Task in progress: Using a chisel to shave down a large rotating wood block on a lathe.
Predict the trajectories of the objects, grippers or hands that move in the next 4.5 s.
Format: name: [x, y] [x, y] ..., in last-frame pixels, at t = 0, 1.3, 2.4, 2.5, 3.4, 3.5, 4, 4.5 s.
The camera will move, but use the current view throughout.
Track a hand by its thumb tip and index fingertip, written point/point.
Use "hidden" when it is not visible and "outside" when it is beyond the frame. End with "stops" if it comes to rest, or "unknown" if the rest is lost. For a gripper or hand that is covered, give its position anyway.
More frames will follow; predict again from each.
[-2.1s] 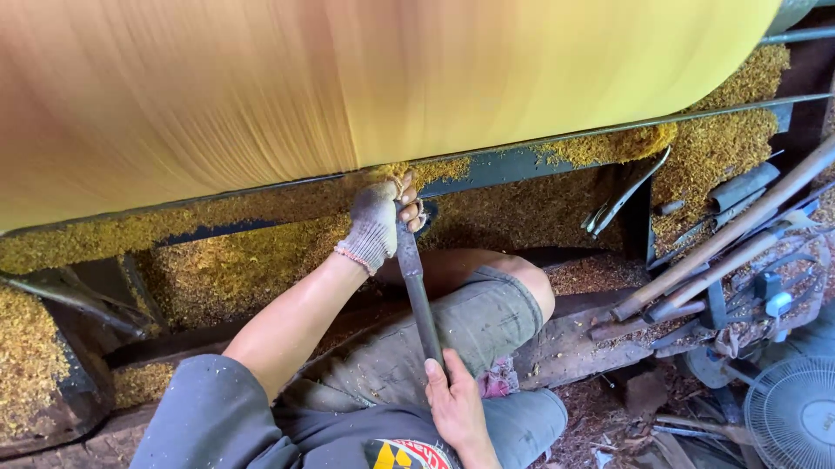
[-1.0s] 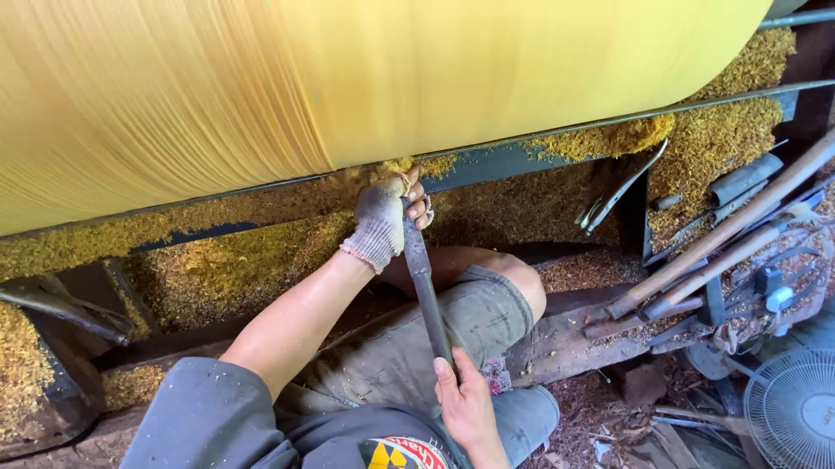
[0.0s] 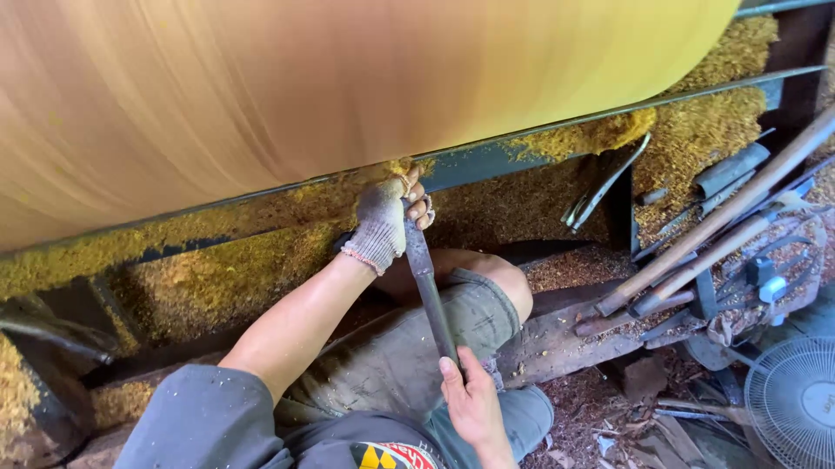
long metal wood-turning chisel: [427, 284] [451, 290] [464, 271] [461, 271] [427, 280] [425, 281] [406, 287] [393, 293]
left hand: [412, 179]/[422, 172] [437, 168]/[445, 168] [449, 156]/[457, 168] [445, 157]/[452, 169] [403, 171]/[415, 173] [398, 171]/[410, 176] [382, 176]/[390, 181] [369, 175]/[384, 182]
right hand: [443, 360]/[440, 362] [468, 361]/[472, 366] [484, 343]/[479, 355] [480, 344]/[477, 359] [449, 357]/[449, 370] [446, 357]/[446, 371] [427, 364]/[430, 376] [412, 369]/[415, 380]

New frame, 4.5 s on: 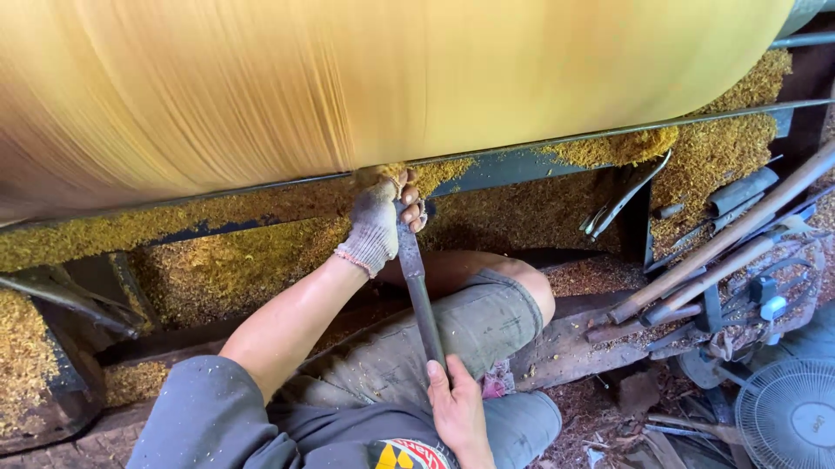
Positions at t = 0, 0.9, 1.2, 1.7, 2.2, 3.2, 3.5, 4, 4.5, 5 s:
long metal wood-turning chisel: [417, 288] [389, 288] [386, 291] [391, 288] [398, 285] [434, 298] [418, 307] [383, 290] stops
left hand: [403, 172]/[416, 179] [373, 171]/[382, 181] [369, 181]/[372, 189] [374, 173]/[381, 186] [382, 173]/[389, 185] [423, 179]/[429, 194] [404, 190]/[419, 199] [371, 175]/[385, 182] [373, 176]/[385, 184] [378, 178]/[391, 180]
right hand: [431, 363]/[431, 375] [406, 369]/[406, 380] [396, 369]/[395, 379] [402, 368]/[400, 377] [411, 367]/[408, 377] [446, 374]/[458, 366] [442, 392]/[437, 392] [397, 371]/[399, 381] [394, 372]/[397, 383] [401, 370]/[403, 380]

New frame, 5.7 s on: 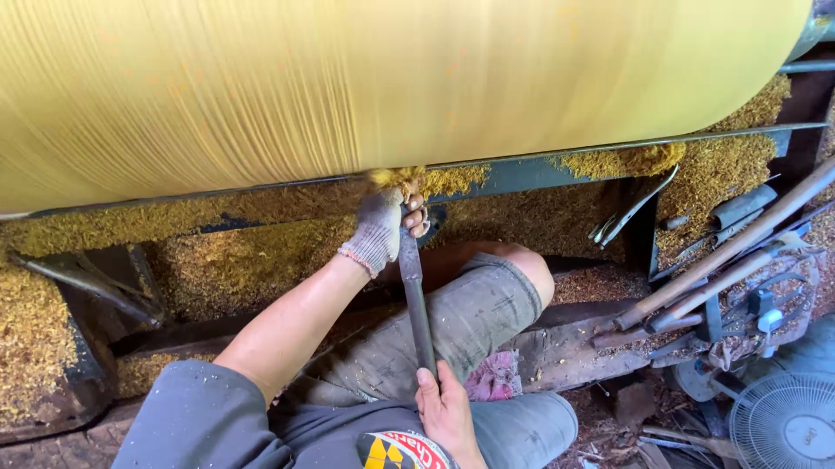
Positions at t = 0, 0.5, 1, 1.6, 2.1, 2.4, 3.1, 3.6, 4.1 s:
long metal wood-turning chisel: [414, 289] [466, 310] [427, 366] [406, 414] [430, 329] [401, 292] [399, 282] stops
left hand: [407, 187]/[414, 190] [454, 203]/[474, 209] [409, 255]/[418, 266] [385, 285]/[400, 302] [433, 210]/[439, 218] [398, 185]/[402, 191] [394, 174]/[408, 179] [389, 178]/[400, 185] [400, 173]/[410, 182]
right hand: [420, 371]/[418, 378] [474, 397]/[490, 386] [440, 437]/[441, 435] outside [441, 405]/[434, 403] [415, 380]/[406, 371] [411, 363]/[403, 359] stops

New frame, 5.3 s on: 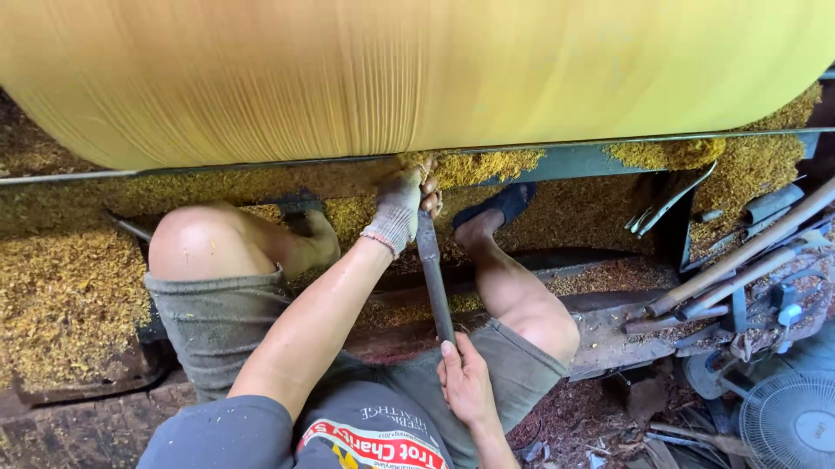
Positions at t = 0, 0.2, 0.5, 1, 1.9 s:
long metal wood-turning chisel: [432, 264] [425, 267] [417, 267] [405, 270] [407, 268]
left hand: [419, 164]/[437, 170] [421, 164]/[433, 175] [415, 166]/[425, 173] [402, 167]/[413, 175] [401, 164]/[408, 177]
right hand: [445, 343]/[437, 345] [437, 344]/[430, 347] [429, 347]/[422, 350] [414, 348]/[408, 352] [417, 347]/[410, 349]

